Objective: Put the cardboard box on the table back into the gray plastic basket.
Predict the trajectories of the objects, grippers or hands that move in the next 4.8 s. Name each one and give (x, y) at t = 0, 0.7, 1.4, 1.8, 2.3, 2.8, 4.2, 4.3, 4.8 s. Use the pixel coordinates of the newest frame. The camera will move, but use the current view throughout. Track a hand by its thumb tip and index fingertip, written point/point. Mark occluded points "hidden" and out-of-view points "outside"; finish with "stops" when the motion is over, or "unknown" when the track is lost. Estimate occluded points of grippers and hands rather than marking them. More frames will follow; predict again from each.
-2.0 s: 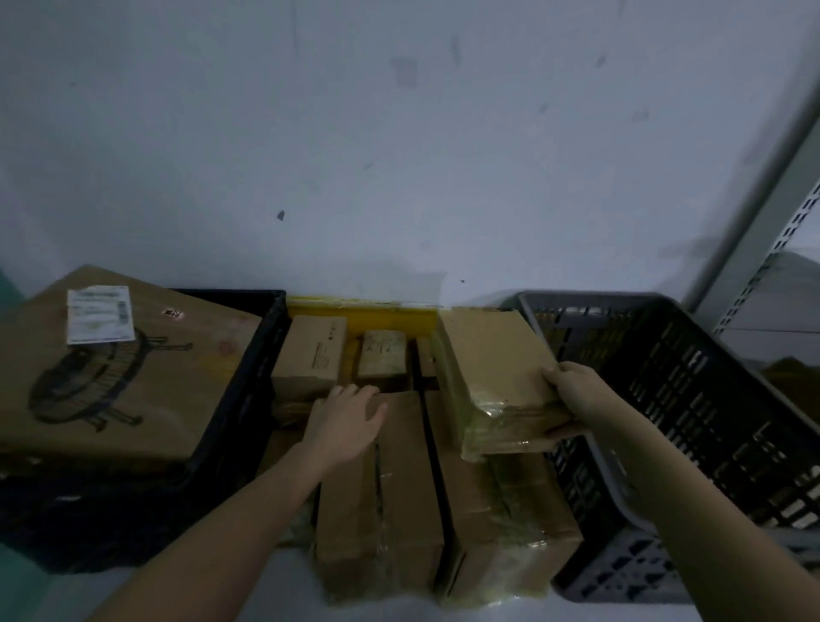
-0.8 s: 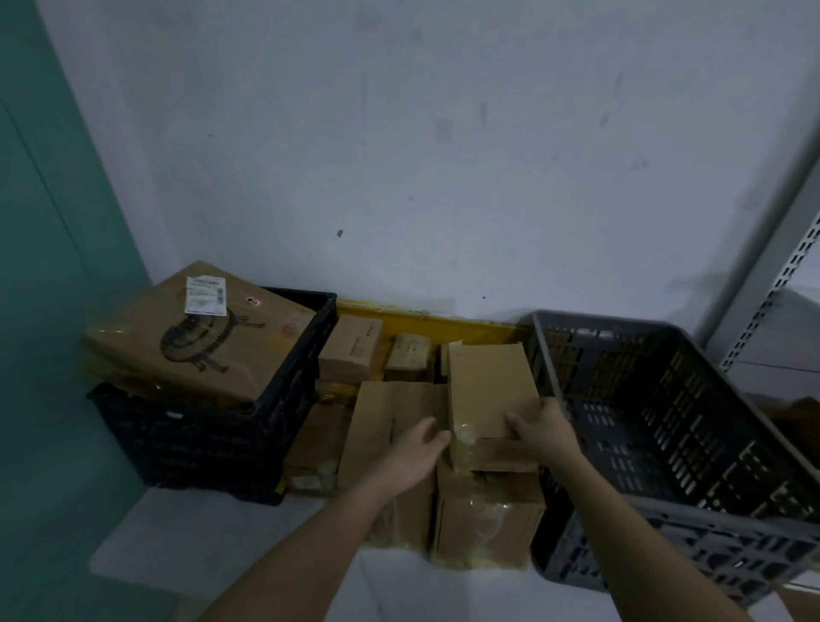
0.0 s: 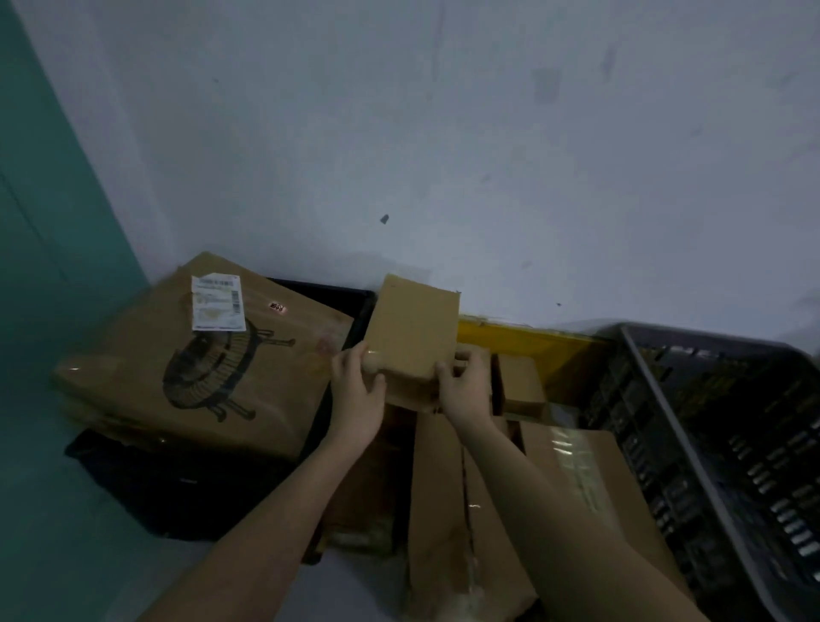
long cardboard box with clear tape and two white labels: (464, 513) (464, 513) (468, 535) (470, 521) (478, 473) (569, 338) (715, 320) (753, 325) outside
left hand: (380, 371)/(369, 343) (408, 411)/(401, 384) (440, 539)/(412, 526) (423, 551)/(412, 539) (399, 526)/(394, 502) (703, 443)/(452, 336) (672, 404)/(602, 283) (707, 400)/(647, 281) outside
right hand: (440, 360)/(453, 352) (464, 373)/(467, 369) (556, 542)/(555, 497) (575, 523)/(559, 521) (577, 519)/(540, 505) (595, 433)/(640, 378) (819, 394)/outside outside outside

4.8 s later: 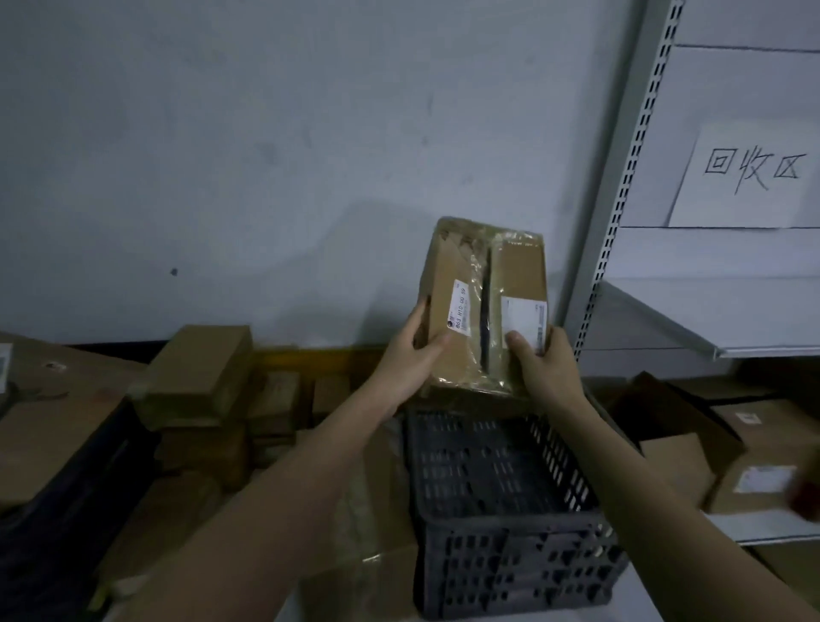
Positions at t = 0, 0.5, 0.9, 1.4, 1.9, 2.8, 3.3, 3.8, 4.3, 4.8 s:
long cardboard box with clear tape and two white labels: (484, 312) (486, 396) (449, 400) (449, 407) (453, 405) (447, 416) stops
cardboard box with yellow tape and red characters: (359, 526) (359, 526) (359, 526) (359, 526) (359, 526) (359, 526) (350, 519) (331, 523) (298, 466) (272, 397)
left hand: (452, 326)/(432, 291) (427, 423)/(407, 381) (421, 430)/(403, 380) (418, 431)/(404, 381) (426, 424)/(404, 381) (337, 421)/(315, 407) (327, 516)/(299, 484) (294, 531)/(285, 513) (228, 470)/(224, 495) (215, 410)/(203, 411)
right hand: (512, 333)/(531, 326) (507, 392)/(522, 396) (464, 396)/(481, 398) (474, 393)/(486, 397) (472, 380)/(475, 383) (377, 387)/(385, 379) (340, 459)/(353, 443) (349, 506)/(361, 489) (359, 468)/(352, 459) (324, 392)/(333, 392)

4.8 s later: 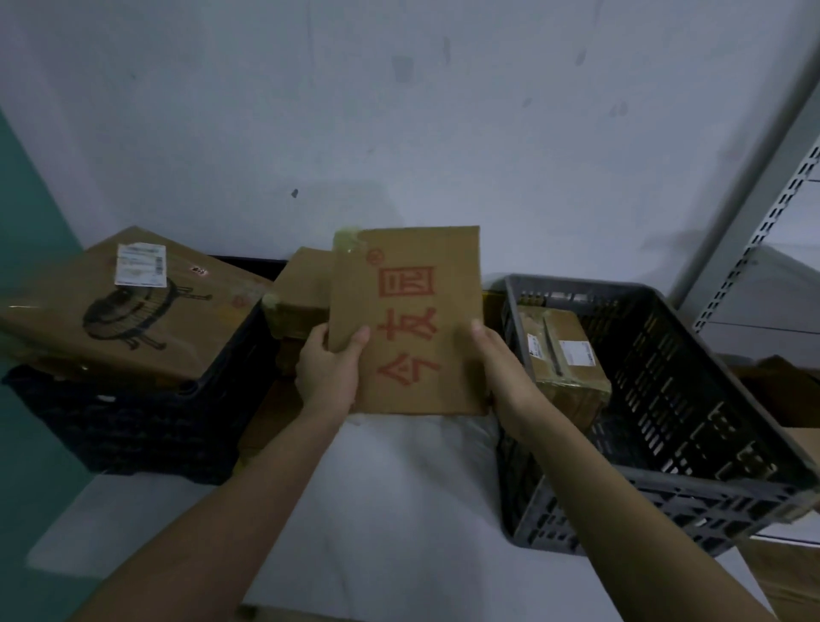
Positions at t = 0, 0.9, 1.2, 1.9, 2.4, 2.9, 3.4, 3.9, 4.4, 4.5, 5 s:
cardboard box with yellow tape and red characters: (407, 321) (425, 278) (443, 265) (551, 235) (686, 305) (655, 419) (624, 441) (617, 445) (624, 447) (618, 445) (601, 429)
left hand: (364, 324)/(346, 324) (383, 290)/(365, 275) (399, 277)/(375, 261) (530, 256)/(526, 248) (519, 305)/(519, 305) (526, 365)/(518, 368) (525, 367)/(537, 390) (526, 366)/(532, 391) (526, 366)/(533, 391) stops
right hand: (470, 321)/(466, 324) (444, 300)/(465, 279) (459, 301)/(475, 274) (606, 239)/(635, 219) (737, 284)/(741, 267) (658, 381)/(640, 373) (632, 416)/(616, 405) (618, 404)/(618, 404) (649, 391)/(649, 405) (641, 391)/(639, 407) (616, 357)/(625, 367)

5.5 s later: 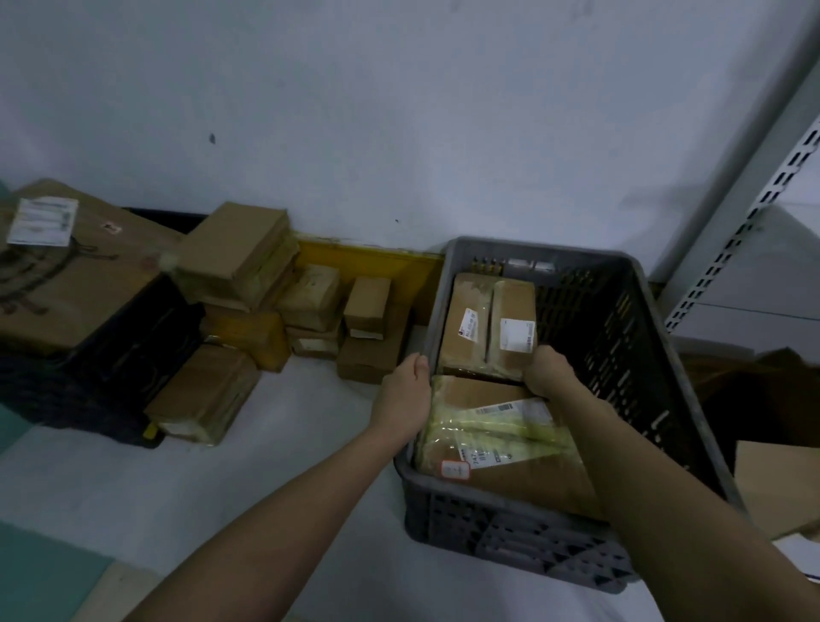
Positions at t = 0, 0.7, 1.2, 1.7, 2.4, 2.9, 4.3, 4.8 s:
small cardboard box with blue-and-white label: (231, 251) (231, 251) (231, 251) (230, 241) (229, 195) (312, 201) (523, 270) (588, 316)
left hand: (420, 354)/(429, 380) (280, 299)/(252, 271) (234, 253)/(212, 226) (250, 270)/(227, 236) (163, 189)/(212, 202) (283, 210)/(259, 170) (442, 162)/(439, 143) (501, 367)/(488, 365)
right hand: (529, 370)/(532, 366) (330, 298)/(343, 299) (248, 254)/(259, 255) (285, 299)/(304, 292) (274, 217)/(244, 231) (335, 214)/(356, 212) (579, 233)/(579, 258) (637, 308)/(625, 311)

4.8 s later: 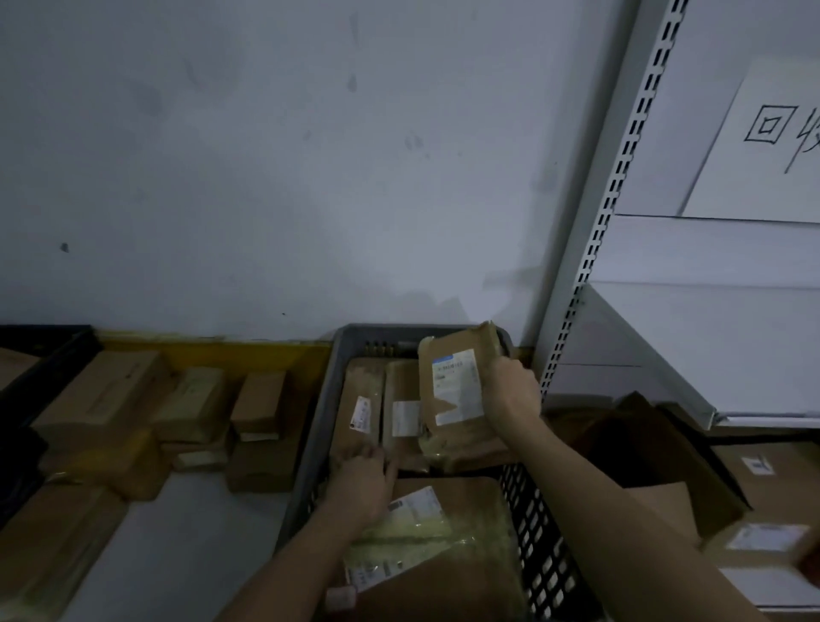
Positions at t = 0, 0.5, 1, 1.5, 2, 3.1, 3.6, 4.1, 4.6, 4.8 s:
small cardboard box with blue-and-white label: (464, 395) (470, 432) (465, 435) (460, 423) stops
small cardboard box with barcode label and red sticker: (105, 400) (105, 400) (105, 400) (105, 400) (105, 400) (105, 400) (112, 392) (129, 374) (236, 356) (285, 365)
left hand: (391, 459)/(382, 457) (389, 465)/(378, 450) (390, 460)/(381, 445) (387, 461)/(380, 444) (385, 442)/(377, 420) (80, 428)/(38, 407) (124, 424)/(70, 405) (76, 371)/(101, 381) (128, 389)/(201, 400) (191, 404)/(211, 405)
right hand: (502, 382)/(495, 386) (436, 443)/(442, 423) (450, 461)/(452, 439) (446, 459)/(446, 438) (413, 407)/(415, 399) (149, 443)/(160, 403) (179, 449)/(172, 403) (184, 387)/(192, 385) (261, 359)/(241, 365) (307, 365)/(314, 364)

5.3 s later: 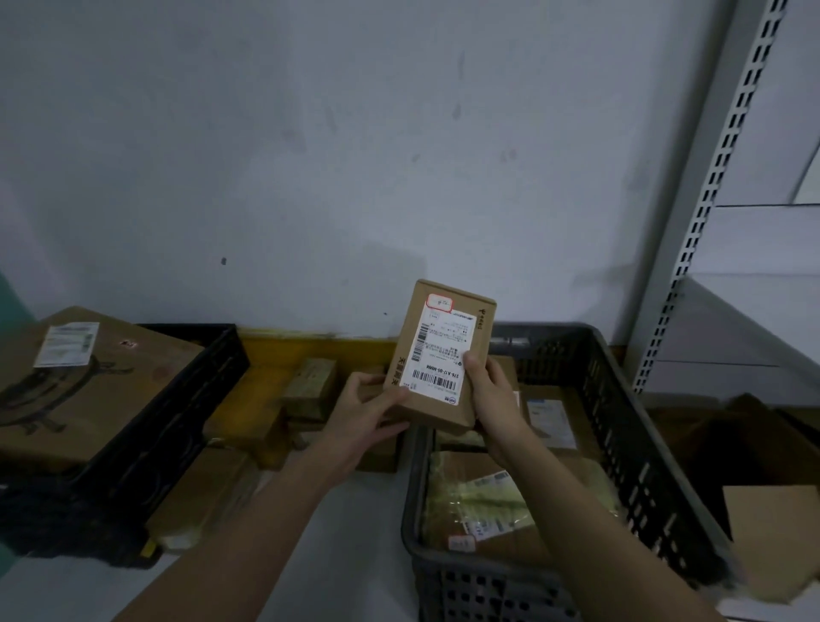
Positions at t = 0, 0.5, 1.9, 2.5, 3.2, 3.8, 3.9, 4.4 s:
small cardboard box with barcode label and red sticker: (439, 354) (457, 399) (554, 395) (551, 391) stops
left hand: (407, 392)/(389, 379) (402, 374)/(406, 358) (440, 447)/(423, 396) (440, 442)/(423, 394) (444, 446)/(426, 396) (457, 430)/(418, 399) (432, 425)/(396, 401) (242, 486)/(227, 473)
right hand: (465, 355)/(465, 354) (509, 352)/(552, 324) (582, 410)/(602, 394) (555, 410)/(559, 400) (538, 428)/(540, 408) (503, 403)/(514, 383) (449, 387)/(456, 367) (303, 467)/(322, 463)

